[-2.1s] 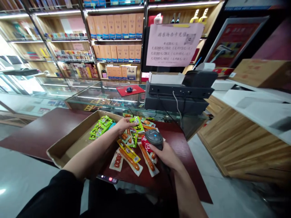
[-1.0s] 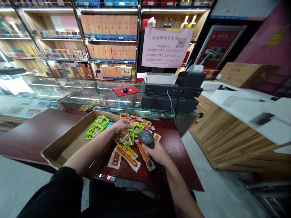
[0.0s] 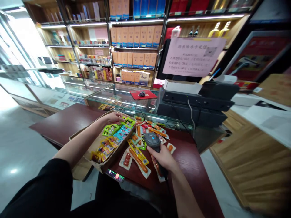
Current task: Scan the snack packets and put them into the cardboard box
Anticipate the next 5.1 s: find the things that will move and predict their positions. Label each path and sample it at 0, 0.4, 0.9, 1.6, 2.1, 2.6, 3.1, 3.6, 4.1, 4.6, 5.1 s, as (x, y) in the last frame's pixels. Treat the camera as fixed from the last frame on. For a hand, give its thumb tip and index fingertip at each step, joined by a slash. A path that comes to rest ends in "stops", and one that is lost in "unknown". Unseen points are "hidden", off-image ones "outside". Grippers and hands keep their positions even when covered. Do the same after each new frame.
black handheld barcode scanner: (152, 142) (139, 139) (146, 139) (184, 151) (180, 151) (167, 148) (165, 149) (163, 150) (164, 150) (157, 146) (141, 140)
green snack packet: (128, 122) (108, 128) (106, 135) (106, 135) (106, 135) (106, 135) (106, 135) (106, 135) (106, 135) hidden hidden
green snack packet: hidden hidden hidden hidden (159, 125) (152, 132) (153, 134) (153, 134) (144, 128) (135, 122) (111, 126)
left hand: (126, 121)/(124, 119) (107, 130)/(104, 128) (118, 127)/(117, 125) (157, 130)/(162, 128) (159, 128)/(159, 128) (154, 135)/(154, 132) (154, 135)/(151, 133) (153, 134)/(150, 132) unknown
right hand: (148, 147)/(151, 149) (135, 144)/(139, 145) (141, 145)/(144, 147) (178, 155)/(179, 157) (175, 155)/(176, 157) (162, 153)/(163, 154) (159, 153)/(161, 157) (157, 154)/(160, 159) (158, 154)/(160, 158) (152, 150)/(155, 156) (137, 145)/(141, 148)

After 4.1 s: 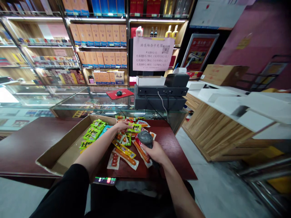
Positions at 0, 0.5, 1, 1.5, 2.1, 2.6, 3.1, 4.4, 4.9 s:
black handheld barcode scanner: (146, 139) (139, 137) (124, 136) (130, 135) (159, 135) (164, 135) (150, 134) (139, 140) (132, 136)
green snack packet: (125, 125) (115, 121) (90, 132) (91, 134) stops
green snack packet: hidden hidden hidden hidden hidden hidden (137, 123) (128, 130) (105, 123)
right hand: (141, 144)/(144, 147) (135, 143)/(139, 146) (121, 142)/(125, 144) (127, 140)/(130, 142) (155, 140)/(157, 142) (161, 139)/(162, 142) (147, 140)/(148, 141) (136, 147)/(139, 150) (129, 142)/(132, 143)

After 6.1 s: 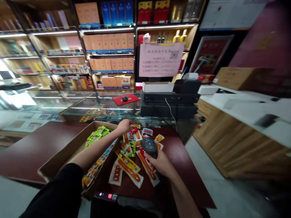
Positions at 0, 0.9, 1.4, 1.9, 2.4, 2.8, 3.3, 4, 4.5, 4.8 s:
black handheld barcode scanner: (150, 147) (172, 151) (149, 150) (144, 152) (145, 152) (146, 153) (135, 150) (113, 151) (119, 148) (128, 148)
blue snack packet: (147, 131) (150, 128) (133, 134) (130, 142) (131, 143) (131, 143) (117, 140) (94, 147) (105, 148) (105, 148)
left hand: (132, 128)/(133, 125) (150, 131)/(152, 129) (133, 137)/(131, 133) (132, 142)/(131, 139) (132, 143)/(130, 140) (132, 144)/(130, 141) (117, 140)/(116, 137) (93, 146)/(93, 145) (102, 145)/(103, 140) (111, 138)/(112, 135)
right hand: (145, 153)/(148, 155) (168, 157)/(170, 160) (145, 158)/(148, 159) (140, 159)/(144, 161) (141, 161)/(143, 160) (142, 160)/(145, 162) (131, 159)/(134, 158) (110, 160)/(114, 161) (115, 155)/(119, 151) (124, 155)/(128, 156)

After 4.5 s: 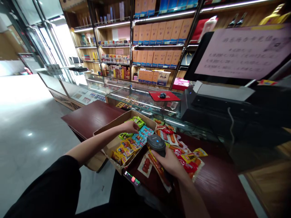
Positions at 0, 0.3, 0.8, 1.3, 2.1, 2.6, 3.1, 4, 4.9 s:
black handheld barcode scanner: (156, 144) (167, 149) (214, 174) (217, 177) (191, 165) (191, 167) (192, 167) (163, 149) (177, 154)
green snack packet: hidden hidden hidden (174, 129) (172, 142) (175, 146) (175, 145) (130, 120) hidden
left hand: (138, 134)/(139, 130) (148, 131)/(149, 128) (173, 131)/(176, 128) (171, 132)/(173, 130) (178, 145)/(175, 140) (180, 146)/(174, 142) (180, 147)/(174, 143) (131, 121)/(130, 119) (154, 127)/(152, 123)
right hand: (153, 150)/(154, 147) (162, 154)/(164, 156) (207, 180)/(206, 181) (210, 181)/(209, 182) (186, 171)/(185, 166) (186, 172)/(185, 170) (186, 171)/(186, 175) (159, 154)/(161, 156) (172, 160)/(172, 161)

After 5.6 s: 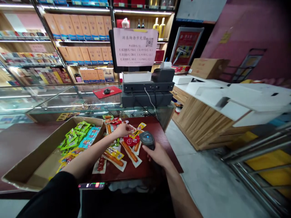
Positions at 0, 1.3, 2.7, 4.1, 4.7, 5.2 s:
black handheld barcode scanner: (147, 140) (151, 140) (112, 139) (151, 140) stops
long yellow sausage packet: (137, 130) (133, 127) (32, 155) (55, 159) stops
long yellow sausage packet: (131, 153) (131, 153) (131, 153) (131, 153) (132, 154) (129, 129)
left hand: (132, 133)/(132, 131) (127, 127)/(127, 124) (20, 159)/(18, 157) (126, 139)/(129, 137) (123, 149)/(127, 146) (124, 132)/(124, 130)
right hand: (144, 146)/(146, 148) (147, 144)/(150, 148) (108, 146)/(113, 147) (146, 146)/(149, 149) stops

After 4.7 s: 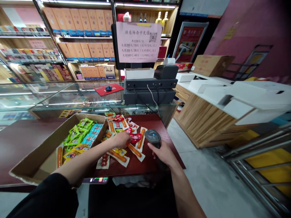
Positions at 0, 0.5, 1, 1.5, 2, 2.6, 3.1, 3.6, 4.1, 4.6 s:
black handheld barcode scanner: (153, 138) (153, 138) (152, 137) (151, 137) (127, 134) (115, 137) (130, 135) (161, 137) (161, 137) (156, 137)
long yellow sausage packet: (135, 151) (131, 126) (132, 125) (132, 124) (67, 129) (48, 162) (55, 156) stops
short yellow sausage packet: (141, 139) (141, 139) (141, 139) (141, 139) (141, 139) (141, 139) (141, 139) (141, 139) (143, 137) (133, 126)
left hand: (126, 146)/(129, 143) (127, 128)/(127, 127) (125, 128)/(125, 126) (124, 126)/(124, 123) (62, 137)/(55, 135) (44, 157)/(33, 162) (99, 135)/(93, 136) (140, 133)/(137, 131) (141, 153)/(146, 136) (131, 127)/(131, 126)
right hand: (149, 144)/(151, 145) (149, 143)/(151, 145) (147, 143)/(150, 145) (146, 143)/(149, 144) (122, 141)/(127, 143) (111, 145)/(117, 145) (125, 142)/(130, 143) (156, 142)/(158, 144) (157, 143)/(159, 146) (152, 142)/(155, 144)

